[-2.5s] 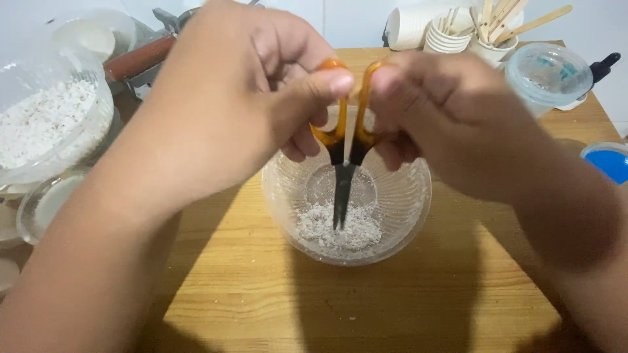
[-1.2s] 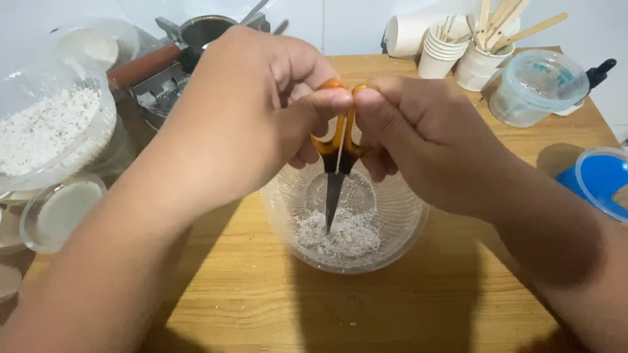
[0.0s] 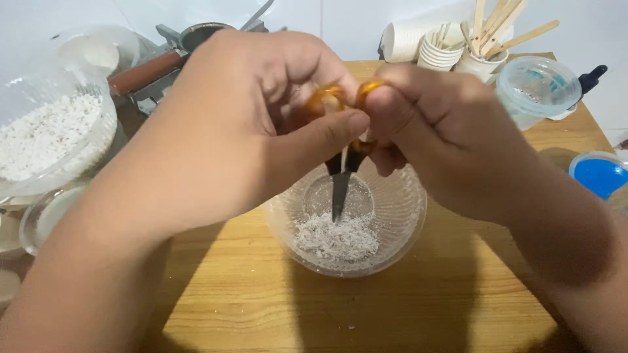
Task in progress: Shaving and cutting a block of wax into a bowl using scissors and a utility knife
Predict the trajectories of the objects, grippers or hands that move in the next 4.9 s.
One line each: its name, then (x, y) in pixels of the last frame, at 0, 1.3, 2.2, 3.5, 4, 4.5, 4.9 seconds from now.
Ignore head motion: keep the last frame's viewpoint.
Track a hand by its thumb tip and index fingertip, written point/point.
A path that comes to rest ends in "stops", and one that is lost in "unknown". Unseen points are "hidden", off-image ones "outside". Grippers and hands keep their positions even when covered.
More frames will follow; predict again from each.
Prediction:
orange-handled scissors: (342, 165) (309, 134) (308, 133) (302, 122) (292, 102) (292, 83) (289, 97)
yellow-handled knife: hidden (443, 168) (513, 155) (468, 160) (454, 154) (519, 159) (477, 117)
left hand: (371, 116)/(346, 136) (326, 55)/(312, 65) (337, 65)/(287, 83) (320, 57)/(235, 66) (294, 26)/(218, 54) outside/(224, 12) outside
right hand: (371, 92)/(374, 139) (465, 181)/(475, 174) (536, 166)/(551, 146) (484, 172)/(497, 151) (468, 170)/(467, 155) (531, 166)/(550, 148) (491, 140)/(512, 111)

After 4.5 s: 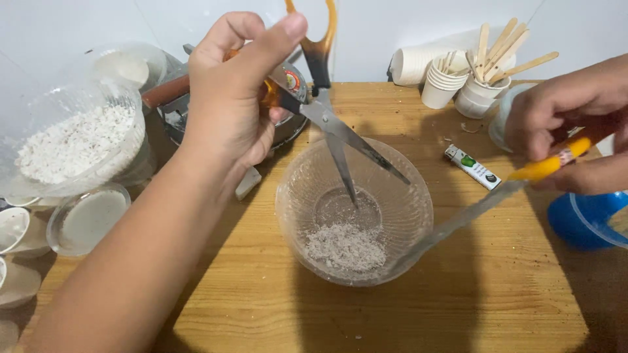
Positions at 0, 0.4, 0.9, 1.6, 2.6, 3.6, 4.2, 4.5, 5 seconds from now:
orange-handled scissors: (314, 104) (310, 116) (304, 114) (318, 132) (320, 137) (338, 123) (317, 124) (318, 122) (355, 140)
yellow-handled knife: (518, 178) (480, 138) (480, 162) (467, 161) (497, 156) (485, 142) (468, 146) (483, 167) (466, 159)
left hand: (297, 21)/(259, 43) (296, 29)/(294, 32) (287, 29)/(286, 35) (316, 56)/(298, 52) (331, 48)/(313, 75) (294, 42)/(299, 43) (262, 34)/(270, 37) (263, 36)/(279, 51) (363, 144)/(361, 41)
right hand: (529, 185)/(547, 169) (493, 160)/(512, 134) (504, 168)/(500, 161) (492, 174)/(486, 166) (523, 170)/(511, 158) (501, 159)/(501, 138) (480, 164)/(483, 144) (498, 183)/(501, 165) (478, 163)/(480, 175)

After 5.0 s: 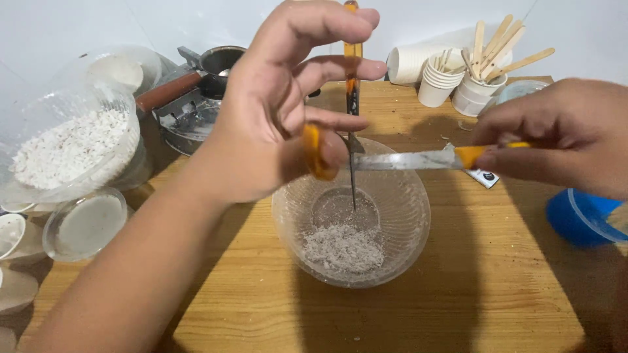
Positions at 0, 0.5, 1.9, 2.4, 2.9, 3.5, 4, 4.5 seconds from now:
orange-handled scissors: (348, 139) (349, 148) (408, 189) (427, 186) (468, 126) (429, 126) (483, 99) (463, 155)
yellow-handled knife: (461, 157) (452, 174) (432, 164) stops
white wax block: (239, 182) (239, 182) (239, 182) (239, 182) (239, 182) (243, 180) (273, 159) (284, 160)
left hand: (356, 144)/(352, 40) (370, 183)/(368, 48) (431, 209)/(444, 174) (460, 184)/(441, 141) (231, 148)/(235, 147) (257, 198)/(232, 180) (267, 153)/(289, 137) (283, 180)/(281, 137)
right hand: (475, 161)/(478, 173) (466, 174)/(466, 194) (469, 148)/(480, 149) (409, 187)/(413, 160) (556, 107)/(534, 101) (526, 124)/(503, 169) (514, 149)/(467, 195) (508, 187)/(481, 202)

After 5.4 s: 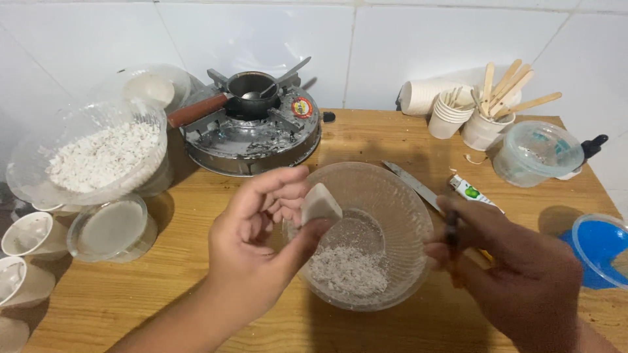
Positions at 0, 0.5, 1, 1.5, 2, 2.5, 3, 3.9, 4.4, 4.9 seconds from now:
orange-handled scissors: (452, 235) (397, 240) (398, 245) (431, 264) (415, 277) (414, 278) (416, 284) (415, 281) (408, 281) (407, 284)
white wax block: (320, 206) (325, 213) (340, 212) (332, 206) (344, 218) (336, 215) (340, 221) (340, 220) (340, 218) (344, 224)
left hand: (325, 226)/(301, 172) (330, 231)/(330, 183) (343, 234)/(340, 199) (333, 222)/(323, 194) (346, 239)/(337, 209) (343, 232)/(330, 204) (346, 235)/(333, 210) (346, 230)/(335, 211) (342, 232)/(335, 205) (348, 237)/(341, 212)
right hand: (435, 247)/(448, 200) (403, 264)/(415, 216) (408, 274)/(405, 218) (429, 310)/(415, 251) (417, 322)/(397, 262) (414, 311)/(394, 262) (409, 320)/(389, 269) (404, 312)/(388, 265) (404, 326)/(378, 262) (399, 330)/(378, 268)

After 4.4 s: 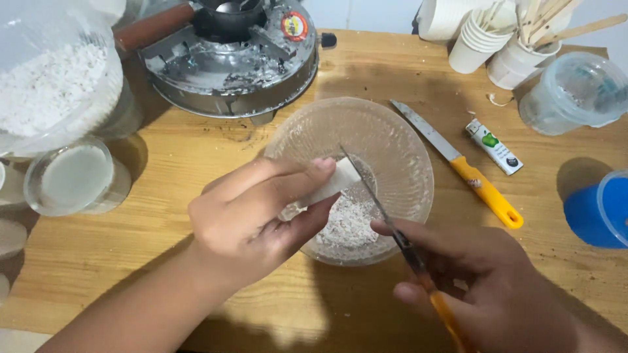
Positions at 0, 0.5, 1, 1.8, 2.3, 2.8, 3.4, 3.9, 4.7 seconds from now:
left hand: (333, 198)/(325, 168) (341, 204)/(333, 176) (340, 184)/(325, 155) (340, 190)/(333, 164) stops
right hand: (396, 293)/(373, 225) (390, 295)/(373, 231) (392, 276)/(377, 233) (387, 282)/(369, 238) (390, 279)/(374, 230) (390, 282)/(371, 237) (390, 274)/(378, 231) (388, 275)/(373, 236) (385, 277)/(371, 233)

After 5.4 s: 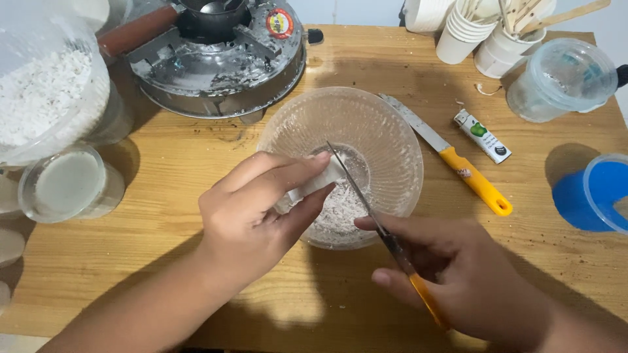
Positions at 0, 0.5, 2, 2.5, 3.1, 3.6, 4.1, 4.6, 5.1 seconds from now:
white wax block: (317, 178) (309, 168) (317, 179) (313, 176) (315, 178) stops
left hand: (330, 187)/(321, 161) (323, 177)/(312, 149) (330, 186)/(321, 161) (326, 184)/(316, 159) (331, 188)/(319, 162) stops
right hand: (374, 279)/(356, 226) (374, 268)/(361, 226) (370, 279)/(354, 232) (371, 272)/(360, 233) (372, 271)/(360, 236) (373, 269)/(363, 234) (369, 288)/(354, 238) (367, 282)/(354, 236) (372, 271)/(363, 237)

